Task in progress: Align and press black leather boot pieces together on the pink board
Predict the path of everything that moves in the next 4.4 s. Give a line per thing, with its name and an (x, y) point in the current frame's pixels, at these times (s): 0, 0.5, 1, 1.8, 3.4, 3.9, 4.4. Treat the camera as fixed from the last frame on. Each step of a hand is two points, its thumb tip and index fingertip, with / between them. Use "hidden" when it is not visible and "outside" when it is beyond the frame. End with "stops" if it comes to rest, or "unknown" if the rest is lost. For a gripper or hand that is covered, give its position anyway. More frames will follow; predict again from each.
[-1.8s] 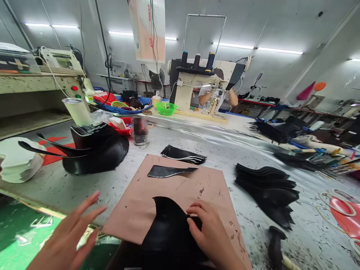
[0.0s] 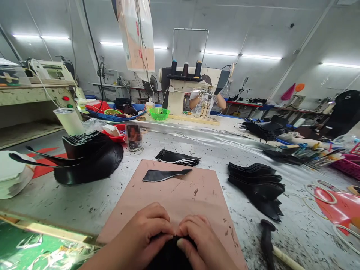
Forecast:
black leather boot panel with seam: (172, 254) (177, 255) (161, 243) (176, 248) (179, 219) (182, 218) (197, 215)
left hand: (168, 230)/(175, 242) (170, 234)/(177, 247) (155, 221)/(158, 206) (172, 222)/(176, 233) (160, 228)/(159, 239) (170, 207)/(163, 213) (188, 196)/(192, 193)
right hand: (183, 240)/(179, 245) (184, 241)/(180, 247) (183, 239)/(181, 244) (182, 230)/(175, 234) (158, 233)/(153, 237) unknown

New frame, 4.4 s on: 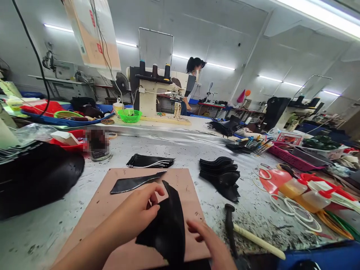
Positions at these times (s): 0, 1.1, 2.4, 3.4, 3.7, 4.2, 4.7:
black leather boot panel with seam: (167, 224) (167, 243) (167, 242) (165, 241) (164, 242) (164, 244) (164, 240)
hammer with wooden handle: (237, 229) (228, 215) (185, 224) (176, 220) (176, 221) (174, 218) (179, 220)
left hand: (158, 206)/(163, 201) (157, 225)/(162, 228) (159, 220)/(163, 229) (152, 229)/(166, 230) (153, 232)/(162, 231) (152, 231)/(158, 236) (152, 229)/(158, 232)
right hand: outside/(184, 230) (226, 222)/(226, 223) (198, 225)/(193, 228) (191, 219)/(184, 222) (191, 225)/(183, 226) (189, 217)/(183, 222) (186, 223)/(180, 224)

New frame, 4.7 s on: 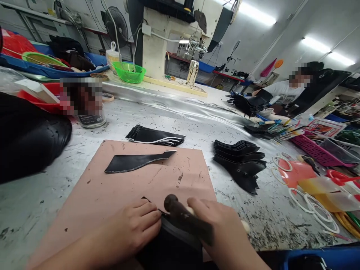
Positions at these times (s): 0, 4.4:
black leather boot panel with seam: (172, 244) (172, 208)
hammer with wooden handle: (191, 218) (252, 218)
left hand: (156, 229)/(163, 229) outside/(120, 245)
right hand: (197, 218)/(191, 220) outside

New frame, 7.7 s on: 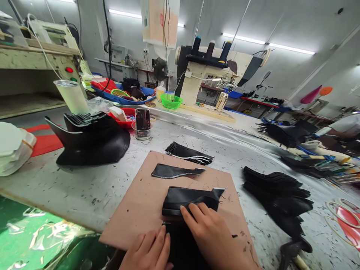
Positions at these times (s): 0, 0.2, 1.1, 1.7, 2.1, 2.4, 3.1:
black leather boot panel with seam: (190, 201) (186, 203) (189, 205) (191, 206) (194, 210) (197, 209) (198, 205)
large white-edged black leather piece: (183, 248) (181, 253) (184, 255) (191, 262) (213, 269) outside outside
left hand: (173, 257)/(170, 239) (173, 258)/(170, 239) (174, 261)/(173, 240) (187, 265)/(182, 226) (191, 262)/(185, 224) (192, 258)/(190, 224) (194, 260)/(195, 222)
right hand: (197, 220)/(183, 208) (193, 221)/(179, 210) (192, 223)/(182, 214) (194, 232)/(188, 229) (222, 229)/(219, 212) (224, 231)/(218, 207) (222, 220)/(217, 202)

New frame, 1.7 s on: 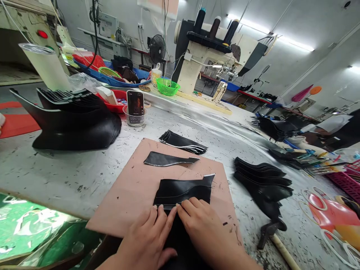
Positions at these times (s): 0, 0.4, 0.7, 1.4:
large white-edged black leather piece: (180, 244) (200, 250) (202, 250) (208, 250)
left hand: (175, 246)/(172, 212) (180, 243)/(176, 210) (181, 240)/(180, 210) (183, 241)/(185, 208)
right hand: (184, 217)/(179, 214) (211, 214)/(209, 198) (213, 215)/(208, 193) (212, 205)/(207, 189)

